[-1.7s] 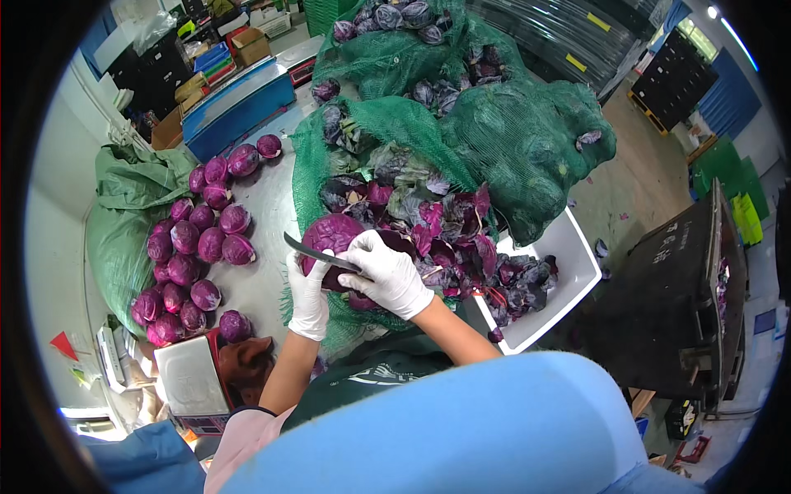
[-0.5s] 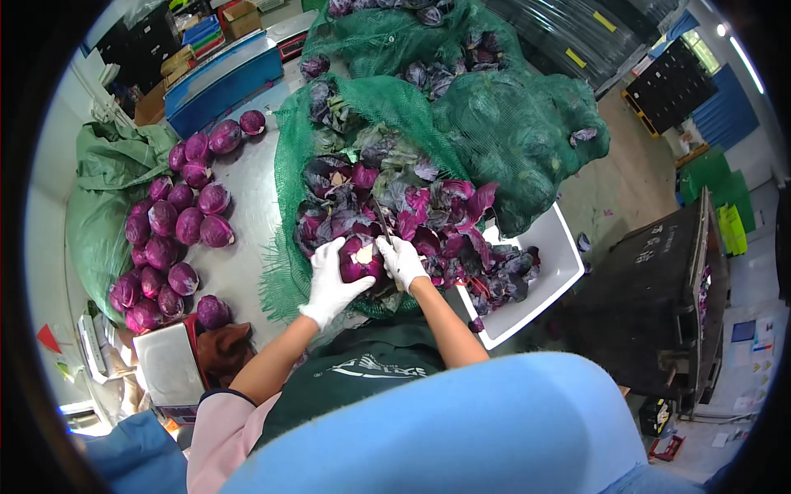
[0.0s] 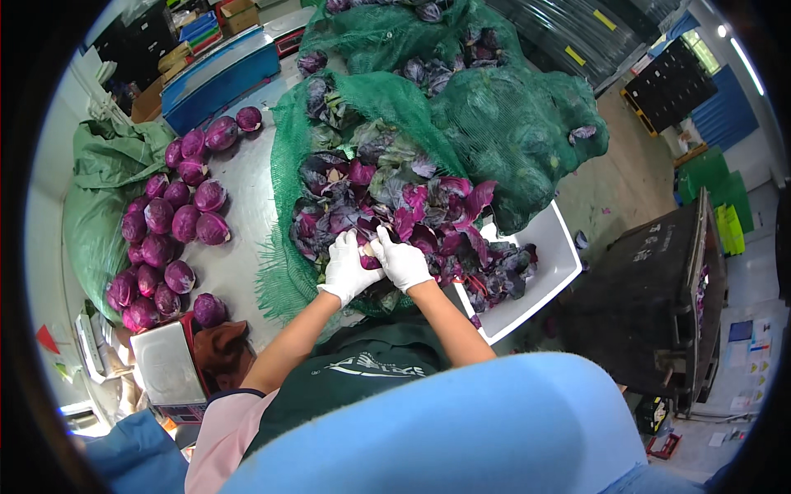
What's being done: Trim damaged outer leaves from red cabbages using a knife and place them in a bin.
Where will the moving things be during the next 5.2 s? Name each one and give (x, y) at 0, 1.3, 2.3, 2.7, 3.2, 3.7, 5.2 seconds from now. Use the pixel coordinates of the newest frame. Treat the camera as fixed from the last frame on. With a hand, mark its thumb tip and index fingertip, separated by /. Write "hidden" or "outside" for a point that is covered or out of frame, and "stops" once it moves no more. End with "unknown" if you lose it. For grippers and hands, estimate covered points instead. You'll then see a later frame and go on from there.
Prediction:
curved knife: hidden (361, 200) (338, 209) (332, 211) (330, 207) (412, 201) (395, 240)
red cabbage: (366, 253) (308, 258) (307, 255) (305, 256) (305, 256) (276, 254) (115, 242)
gray-green cabbage leaf: hidden (325, 150) (257, 222) stops
left hand: (386, 272)/(350, 232) (327, 277)/(290, 229) (329, 275)/(281, 231) (330, 277)/(284, 232) (331, 279)/(286, 232) (239, 253)/(277, 231) (182, 210)/(193, 210)
right hand: (373, 246)/(381, 229) (341, 237)/(348, 215) (334, 262)/(336, 220) (333, 265)/(331, 225) (334, 260)/(333, 229) (401, 237)/(408, 224) (390, 264)/(392, 256)

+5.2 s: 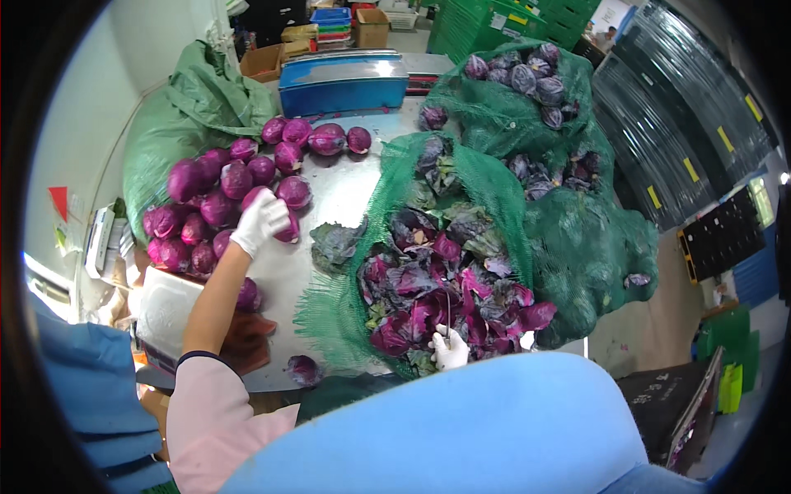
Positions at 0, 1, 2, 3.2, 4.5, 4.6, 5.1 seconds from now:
curved knife: (447, 316) (537, 246) (490, 304) (458, 307) (517, 317) (516, 315) hidden
red cabbage: hidden (469, 221) (445, 285) (427, 298) (419, 297) (418, 297) (449, 306)
left hand: (265, 192)/(275, 196) (469, 225)/(473, 217) (437, 312)/(433, 254) (426, 324)/(419, 268) (430, 298)/(395, 274) (427, 296)/(399, 280) (455, 327)/(431, 278)
right hand: (435, 335)/(438, 328) (529, 261)/(529, 255) (480, 310)/(487, 306) (451, 317)/(454, 322) (501, 335)/(508, 330) (499, 333)/(506, 326) (452, 310)/(466, 301)

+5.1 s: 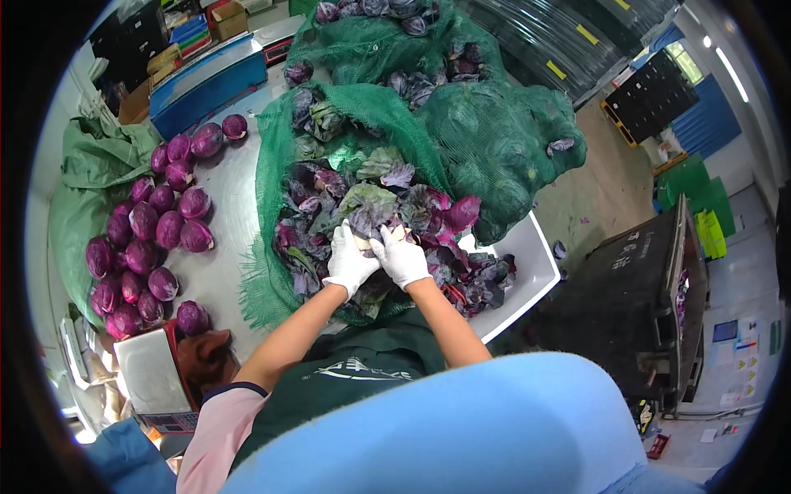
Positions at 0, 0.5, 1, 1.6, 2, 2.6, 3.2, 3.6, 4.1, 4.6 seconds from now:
curved knife: hidden hidden hidden (391, 214) (388, 225) (377, 215) (374, 230) (365, 235) stops
red cabbage: (370, 240) (366, 256) (369, 251) (357, 244) (362, 257) (353, 271) (354, 254) (361, 256) (358, 262) (346, 269)
left hand: (384, 257)/(342, 221) (383, 271)/(336, 239) (384, 271)/(343, 236) (351, 272)/(330, 217) (373, 278)/(341, 237) (362, 299)/(335, 248) (361, 269)/(327, 244) (376, 274)/(339, 235) (370, 284)/(339, 241) (357, 292)/(330, 247)
right hand: (373, 242)/(386, 229) (380, 212)/(394, 213) (374, 217)/(386, 217) (375, 221)/(375, 227) (383, 250)/(387, 249) (385, 232)/(394, 231) (375, 251)/(376, 243) (372, 255)/(377, 232) (368, 239)/(377, 235) (361, 255)/(384, 223)

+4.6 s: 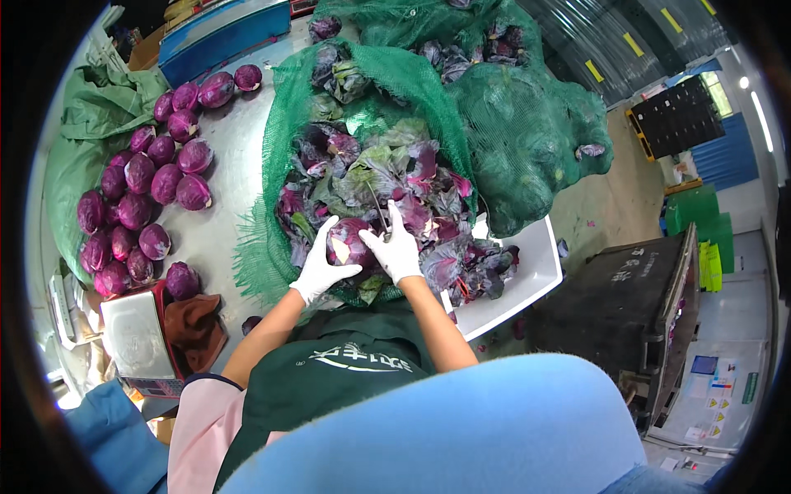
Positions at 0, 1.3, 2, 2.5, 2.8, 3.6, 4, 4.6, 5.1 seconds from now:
curved knife: (379, 211) (421, 198) (393, 201) hidden hidden hidden hidden (340, 242) (444, 171)
red cabbage: (351, 243) (336, 234) (351, 222) (371, 228) (372, 223) (350, 234) (356, 240) (365, 239) (361, 246)
left hand: (360, 271)/(337, 218) (303, 232)/(329, 216) (344, 241)/(328, 219) (372, 258)/(359, 198) (375, 251)/(358, 195) (363, 253)/(325, 223) (367, 265)/(336, 219) (378, 269)/(345, 218) (365, 277)/(333, 223)
right hand: (369, 231)/(398, 199) (409, 243)/(413, 207) (372, 214)/(378, 207) (388, 224)/(392, 210) (379, 228)/(396, 204) (379, 210)/(380, 208) (391, 224)/(411, 193) (371, 250)/(379, 246) (429, 191)/(436, 192)

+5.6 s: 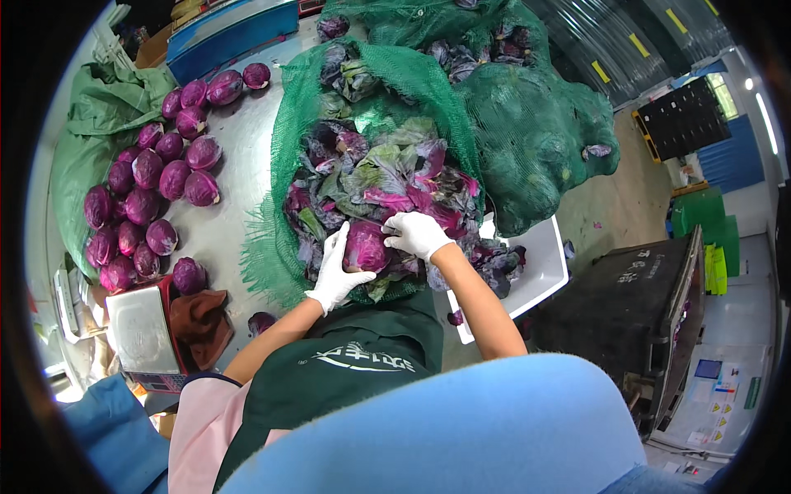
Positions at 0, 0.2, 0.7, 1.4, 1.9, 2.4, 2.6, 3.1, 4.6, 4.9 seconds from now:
curved knife: (381, 231) (369, 232) (397, 182) (383, 212) (375, 209) (379, 211) (375, 221) (450, 193) hidden hidden
red cabbage: (365, 247) (366, 248) (368, 245) (369, 230) (367, 229) (369, 230) (371, 233) (349, 240) (365, 202) (362, 198)
left hand: (374, 279)/(345, 223) (373, 281)/(346, 223) (373, 268)/(346, 216) (379, 255)/(351, 203) (381, 257)/(351, 205) (380, 257)/(352, 206) (383, 258)/(355, 205) (347, 267)/(337, 213) (373, 226)/(350, 182) (372, 220)/(346, 178)
right hand: (387, 243)/(387, 230) (390, 231)/(387, 227) (394, 203)/(399, 197) (383, 235)/(393, 213) (376, 237)/(384, 212) (381, 244)/(384, 215) (383, 245)/(385, 218) (439, 219)/(448, 203) (371, 211)/(383, 188) (374, 189)/(380, 181)

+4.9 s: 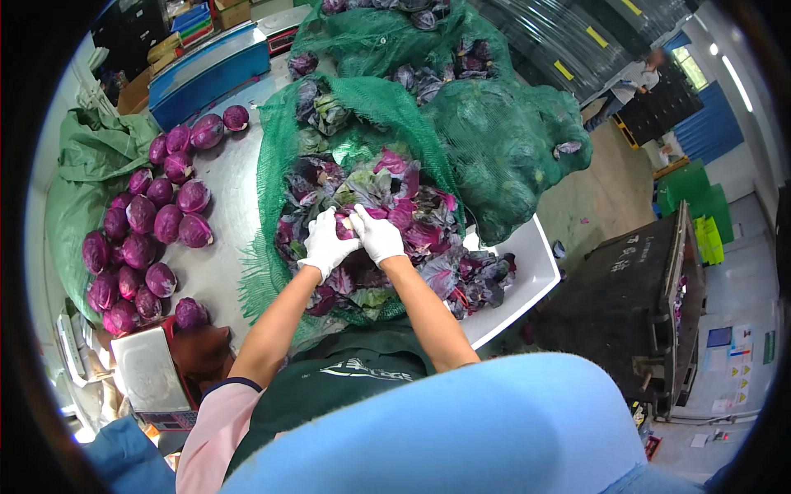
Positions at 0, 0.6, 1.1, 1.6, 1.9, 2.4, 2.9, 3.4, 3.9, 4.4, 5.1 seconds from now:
curved knife: hidden (384, 198) hidden hidden hidden hidden hidden hidden (356, 232) (354, 211) (370, 227)
red cabbage: (347, 226) (318, 255) (346, 257) (342, 254) (332, 265) (326, 275) (316, 275) (317, 255) (310, 251) (333, 260) (345, 257)
left hand: (359, 246)/(330, 208) (320, 263)/(295, 239) (365, 279)/(328, 236) (362, 273)/(323, 236) (336, 293)/(309, 246) (341, 296)/(311, 253) (320, 281)/(300, 250) (296, 252)/(306, 235) (279, 237)/(307, 236) (310, 242)/(328, 244) (319, 257)/(353, 273)
right hand: (358, 216)/(363, 208) (376, 210)/(390, 197) (355, 263)/(362, 251) (349, 253)/(352, 236) (398, 230)/(400, 231) (323, 262)/(331, 250) (367, 246)/(374, 233) (355, 252)/(348, 232) (363, 265)/(360, 254) (351, 255)/(351, 239) (376, 243)/(375, 233)

